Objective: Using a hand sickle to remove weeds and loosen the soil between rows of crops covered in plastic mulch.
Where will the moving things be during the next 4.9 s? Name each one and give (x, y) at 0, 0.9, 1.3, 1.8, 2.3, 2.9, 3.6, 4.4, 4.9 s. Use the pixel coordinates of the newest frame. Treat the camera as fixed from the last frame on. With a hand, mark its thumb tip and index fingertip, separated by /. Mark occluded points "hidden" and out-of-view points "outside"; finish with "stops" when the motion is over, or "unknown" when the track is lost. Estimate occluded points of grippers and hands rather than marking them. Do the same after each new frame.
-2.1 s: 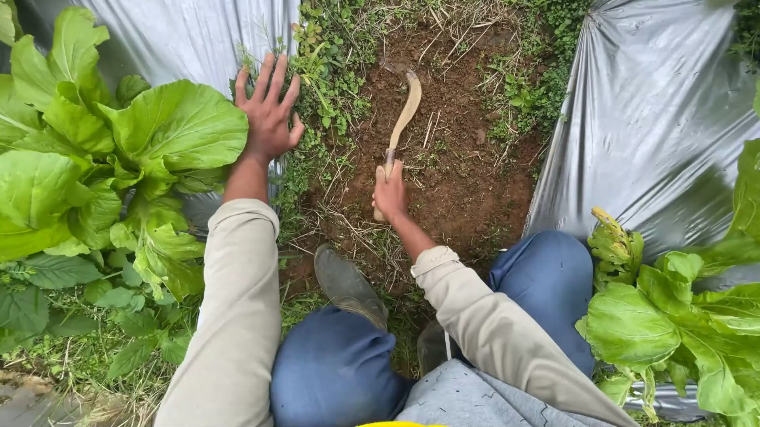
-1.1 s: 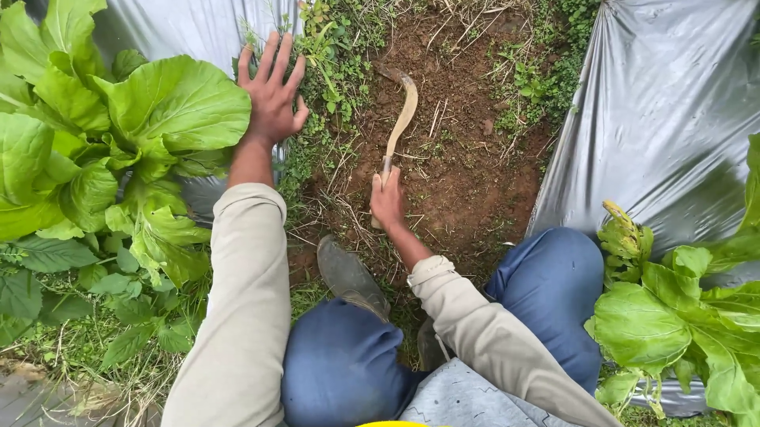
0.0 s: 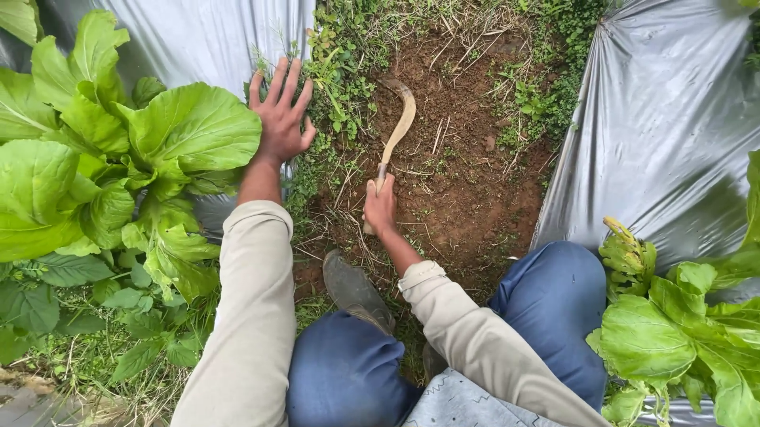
curved hand sickle with wooden handle: (391, 145) (387, 165) (376, 196) (359, 190) (358, 204) (406, 147) (409, 145) (450, 155) (430, 158)
left hand: (310, 117)/(311, 80) (310, 116)/(313, 79) (314, 136)/(312, 85) (288, 176)/(284, 126) (291, 174)/(293, 135) stops
right hand: (372, 182)/(377, 176) (370, 204)/(374, 195) (361, 232)/(366, 222) (348, 222)/(357, 201) (347, 237)/(355, 217) (395, 181)/(399, 165) (407, 179)/(409, 168) (432, 186)/(432, 189) (421, 196)/(422, 187)

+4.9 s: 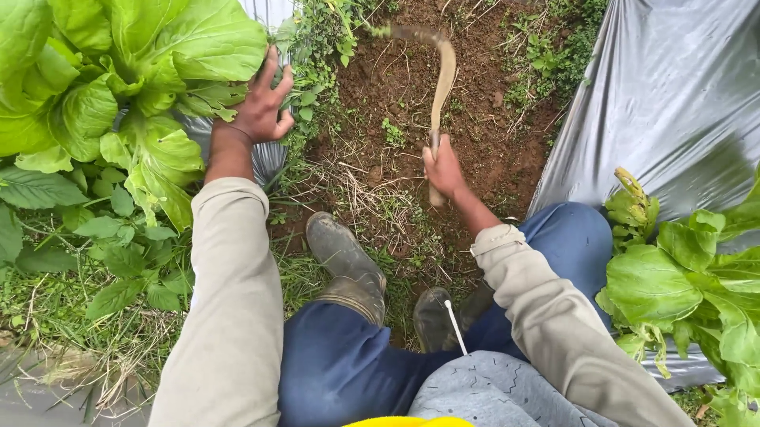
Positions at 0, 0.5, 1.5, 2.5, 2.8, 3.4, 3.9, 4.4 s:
curved hand sickle with wooden handle: (437, 109) (422, 146) (411, 156) (457, 109) (412, 165) (351, 147) (341, 142) (340, 126)
right hand: (425, 149)/(426, 140) (426, 183)/(425, 178) (418, 190)/(418, 185) (438, 149)/(441, 140) (428, 201)/(425, 197) (341, 164)/(332, 180) (334, 158)/(323, 175) (332, 139)/(322, 153)

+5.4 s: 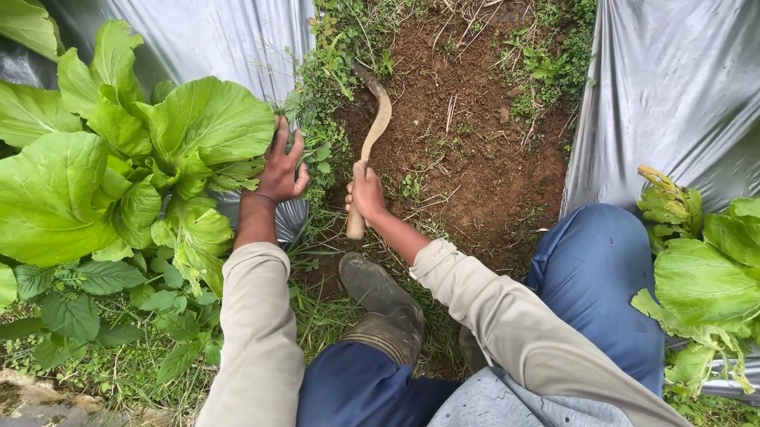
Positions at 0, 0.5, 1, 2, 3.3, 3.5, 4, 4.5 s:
curved hand sickle with wooden handle: (368, 144) (365, 140) (355, 137) (351, 145) (359, 162) (376, 131) (394, 180) (377, 178)
right hand: (357, 166)/(351, 179) (356, 160)/(348, 174) (346, 154)/(340, 168) (346, 165)/(340, 182) (352, 191)/(349, 199) (367, 160)/(364, 166) (382, 209)/(379, 214) (367, 212)/(366, 215)

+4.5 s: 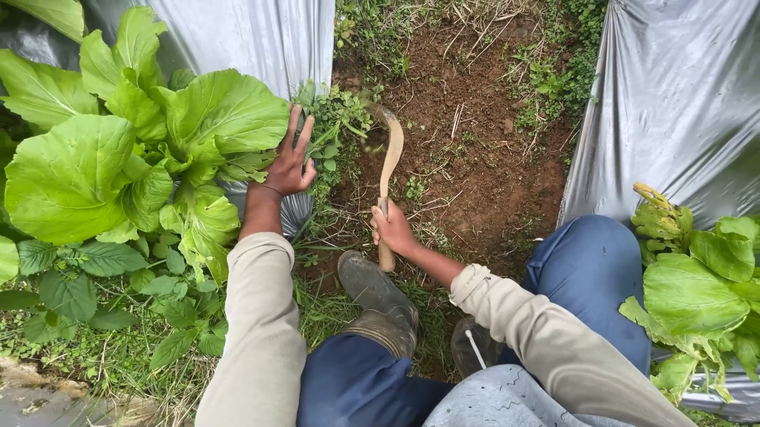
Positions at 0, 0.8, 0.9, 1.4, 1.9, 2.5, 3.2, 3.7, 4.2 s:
curved hand sickle with wooden handle: (386, 177) (403, 196) (419, 174) (383, 201) (381, 205) (394, 204) (423, 167) stops
right hand: (374, 209)/(372, 212) (396, 228)/(394, 233) (404, 201)/(402, 207) (380, 233)/(378, 238) (377, 237)/(379, 242) (391, 237)/(393, 242) (400, 193)/(399, 196) stops

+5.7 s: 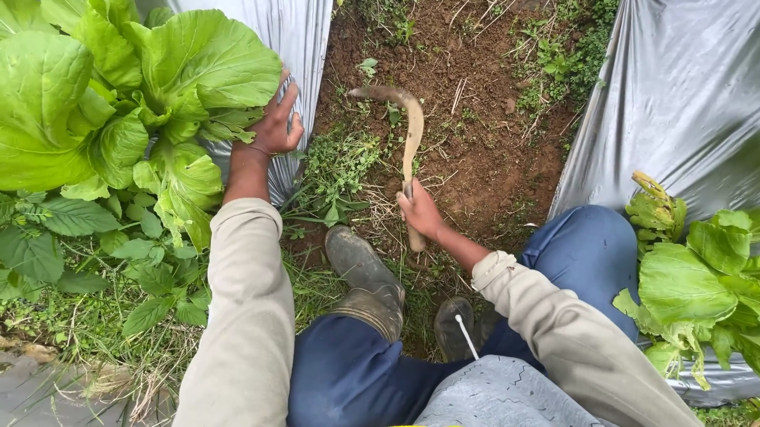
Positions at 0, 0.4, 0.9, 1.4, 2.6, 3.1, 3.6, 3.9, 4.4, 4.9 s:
curved hand sickle with wooden handle: (408, 159) (387, 208) (427, 165) (455, 197) (451, 202) (452, 205) (452, 202) (452, 204) (452, 200) (451, 196)
small dark stake: hidden hidden hidden hidden hidden hidden hidden (320, 114) (308, 57) (303, 13)
left hand: (296, 117)/(298, 80) (297, 116)/(299, 80) (297, 112)/(299, 90) (317, 160)/(317, 130) (351, 177)/(352, 175) (317, 139)/(317, 132) (308, 160)/(307, 153) (326, 127)/(328, 126) (303, 50)/(296, 41) (306, 21)/(309, 9)
right hand: (399, 196)/(400, 197) (403, 244)/(402, 242) (414, 202)/(416, 204) (454, 233)/(465, 225) (450, 251)/(468, 230) (451, 251)/(468, 233) (450, 250)/(468, 229) (452, 240)/(463, 235) (452, 238)/(464, 229) (451, 235)/(463, 226)

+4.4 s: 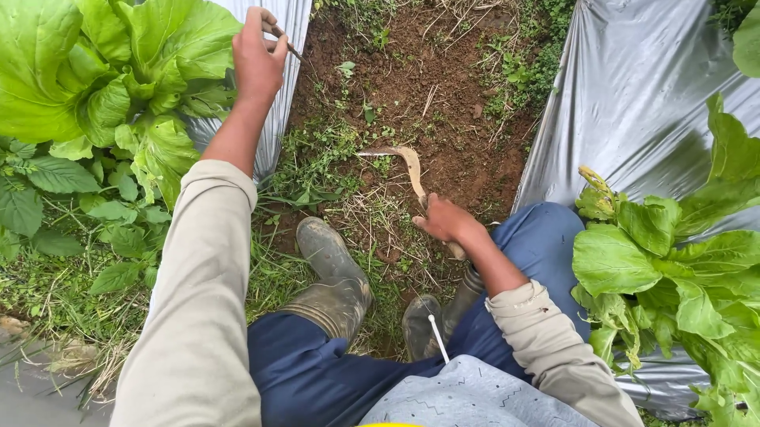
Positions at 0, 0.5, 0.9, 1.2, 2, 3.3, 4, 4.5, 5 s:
curved hand sickle with wooden handle: (417, 185) (416, 181) (415, 182) (415, 181) (415, 181) (401, 175) (364, 153) (352, 158) (367, 165)
small dark stake: (286, 44) (283, 4) (279, 16) (282, 19) (305, 23) hidden hidden hidden hidden
left hand: (282, 37)/(275, 27) (286, 12)/(287, 0) (289, 12)/(289, 8) (296, 18)/(294, 13) (312, 30)/(308, 26) (279, 82)/(276, 80) (285, 87)/(291, 63) (286, 83)/(289, 62) (286, 80)/(289, 59)
right hand: (415, 220)/(428, 215) (413, 217)/(427, 212) (412, 217)/(428, 197) (413, 218)/(426, 210) (417, 210)/(430, 212) (401, 212)/(403, 205) (352, 187)/(351, 185) (340, 194)/(341, 194) (355, 198)/(356, 198)

